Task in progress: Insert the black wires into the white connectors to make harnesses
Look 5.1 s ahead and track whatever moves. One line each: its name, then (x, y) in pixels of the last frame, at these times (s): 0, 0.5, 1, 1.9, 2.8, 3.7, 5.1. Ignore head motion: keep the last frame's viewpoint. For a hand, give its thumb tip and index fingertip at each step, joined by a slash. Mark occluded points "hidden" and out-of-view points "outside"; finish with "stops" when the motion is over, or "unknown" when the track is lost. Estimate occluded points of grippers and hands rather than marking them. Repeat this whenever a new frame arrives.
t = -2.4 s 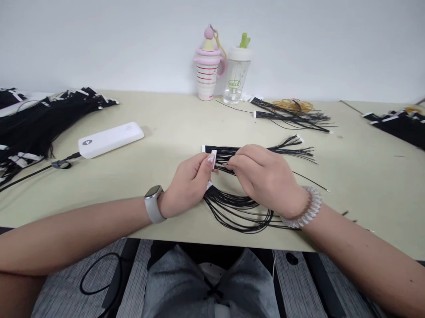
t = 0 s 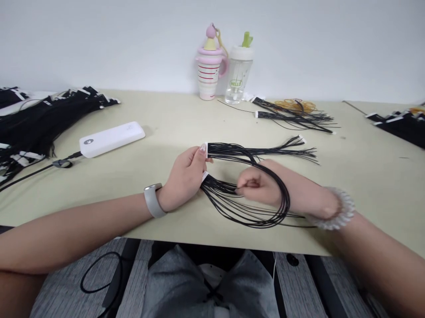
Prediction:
black wire harness with white connectors: (246, 187) (242, 185) (241, 200) (241, 202) (243, 184) (242, 185) (241, 201)
left hand: (206, 145)/(205, 168) (207, 146)/(206, 169) (211, 150)/(208, 173) (216, 155)/(210, 177) (206, 145)/(205, 166) (207, 146)/(204, 169) (215, 157)/(210, 177)
right hand: (245, 191)/(252, 199) (352, 92)/(344, 72) (237, 164)/(235, 169) (229, 166)/(231, 169) (216, 189)/(226, 202) (263, 162)/(263, 168) (231, 164)/(233, 172)

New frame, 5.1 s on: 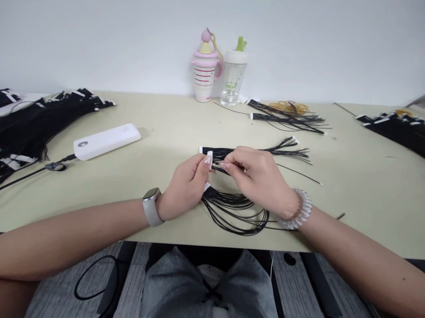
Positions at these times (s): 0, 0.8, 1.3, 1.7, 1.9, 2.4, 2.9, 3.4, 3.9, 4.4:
black wire harness with white connectors: (236, 201) (238, 197) (237, 187) (237, 185) (237, 185) (236, 195) (238, 186) stops
left hand: (211, 158)/(206, 178) (209, 154)/(206, 176) (201, 147)/(199, 169) (200, 146)/(199, 170) (200, 146)/(199, 170) (206, 153)/(205, 174) (200, 146)/(200, 169) stops
right hand: (226, 165)/(228, 173) (230, 167)/(234, 170) (265, 194)/(246, 201) unknown

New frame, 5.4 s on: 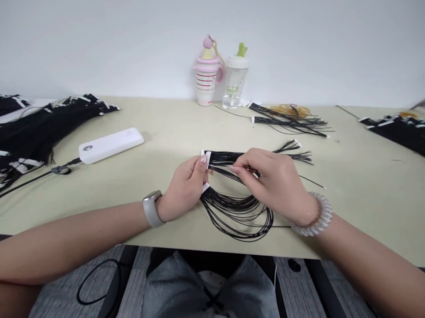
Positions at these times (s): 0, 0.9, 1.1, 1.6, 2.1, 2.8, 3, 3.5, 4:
black wire harness with white connectors: (238, 203) (236, 209) (233, 198) (221, 165) (224, 170) (233, 203) (233, 204) (234, 205) (233, 209)
left hand: (207, 157)/(208, 176) (211, 161)/(207, 181) (205, 152)/(202, 175) (186, 136)/(189, 154) (190, 140)/(191, 162) (208, 157)/(206, 177) (210, 159)/(209, 177) stops
right hand: (237, 168)/(237, 173) (232, 174)/(230, 175) (240, 172)/(242, 173) (263, 189)/(276, 199) (331, 109)/(328, 96) (231, 166)/(231, 172) (229, 167)/(230, 173) (230, 168)/(231, 174) (226, 168)/(227, 177)

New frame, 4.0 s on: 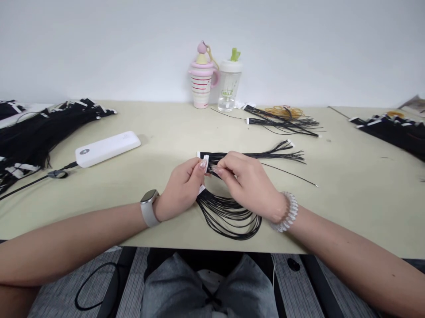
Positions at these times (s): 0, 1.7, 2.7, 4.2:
black wire harness with white connectors: (230, 208) (170, 109) (156, 101) (155, 102)
pink ice-cream-shaped cup: (201, 82) (201, 82) (202, 78) (212, 81)
clear bottle with green straw: (228, 86) (228, 86) (228, 86) (246, 79)
left hand: (206, 161)/(204, 180) (105, 115)/(104, 121) (210, 102)/(196, 94) (191, 102)/(177, 102)
right hand: (221, 168)/(222, 176) (234, 75)/(225, 86) (256, 154)/(250, 151) (233, 105)/(254, 84)

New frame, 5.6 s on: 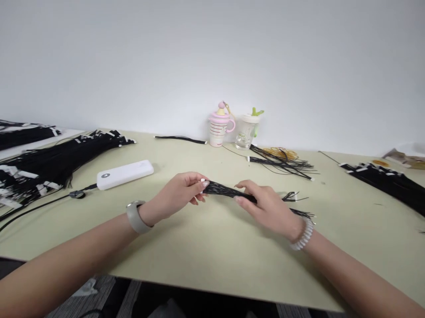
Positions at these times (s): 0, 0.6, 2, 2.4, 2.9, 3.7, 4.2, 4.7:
black wire harness with white connectors: (242, 194) (252, 211) (262, 224) (227, 177) (239, 185) (242, 180) (227, 177) (215, 178)
left hand: (211, 184)/(210, 190) (216, 207)/(212, 189) (222, 213)/(218, 208) (191, 170)/(185, 168) (206, 206)/(202, 193) (209, 193)/(201, 202) (190, 169)/(188, 174) (177, 170)/(177, 169)
right hand: (236, 201)/(236, 193) (237, 211)/(226, 205) (233, 212)/(234, 214) (282, 177)/(285, 180) (286, 166)/(289, 166) (304, 164)/(299, 146) (284, 171)/(275, 153) (261, 177)/(254, 168)

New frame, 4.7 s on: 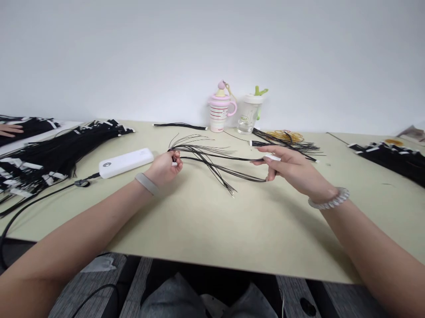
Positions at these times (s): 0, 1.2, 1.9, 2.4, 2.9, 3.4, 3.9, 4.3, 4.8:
black wire harness with white connectors: (216, 163) (227, 150) (244, 173) (255, 173) (238, 184) (232, 202) (240, 201) (227, 192) (233, 213)
left hand: (177, 155)/(176, 154) (166, 143)/(165, 145) (199, 163)/(189, 173) (208, 179)/(200, 184) (205, 161)/(201, 161) (207, 162)/(204, 180) (205, 160)/(205, 177) (185, 154)/(190, 169) (200, 171)/(202, 189)
right hand: (263, 158)/(256, 150) (348, 130)/(328, 122) (299, 150)/(310, 141) (343, 120)/(365, 107) (233, 151)/(225, 138) (208, 165)/(209, 154) (243, 147)/(241, 146) (233, 176)/(252, 179) (209, 197)/(231, 204)

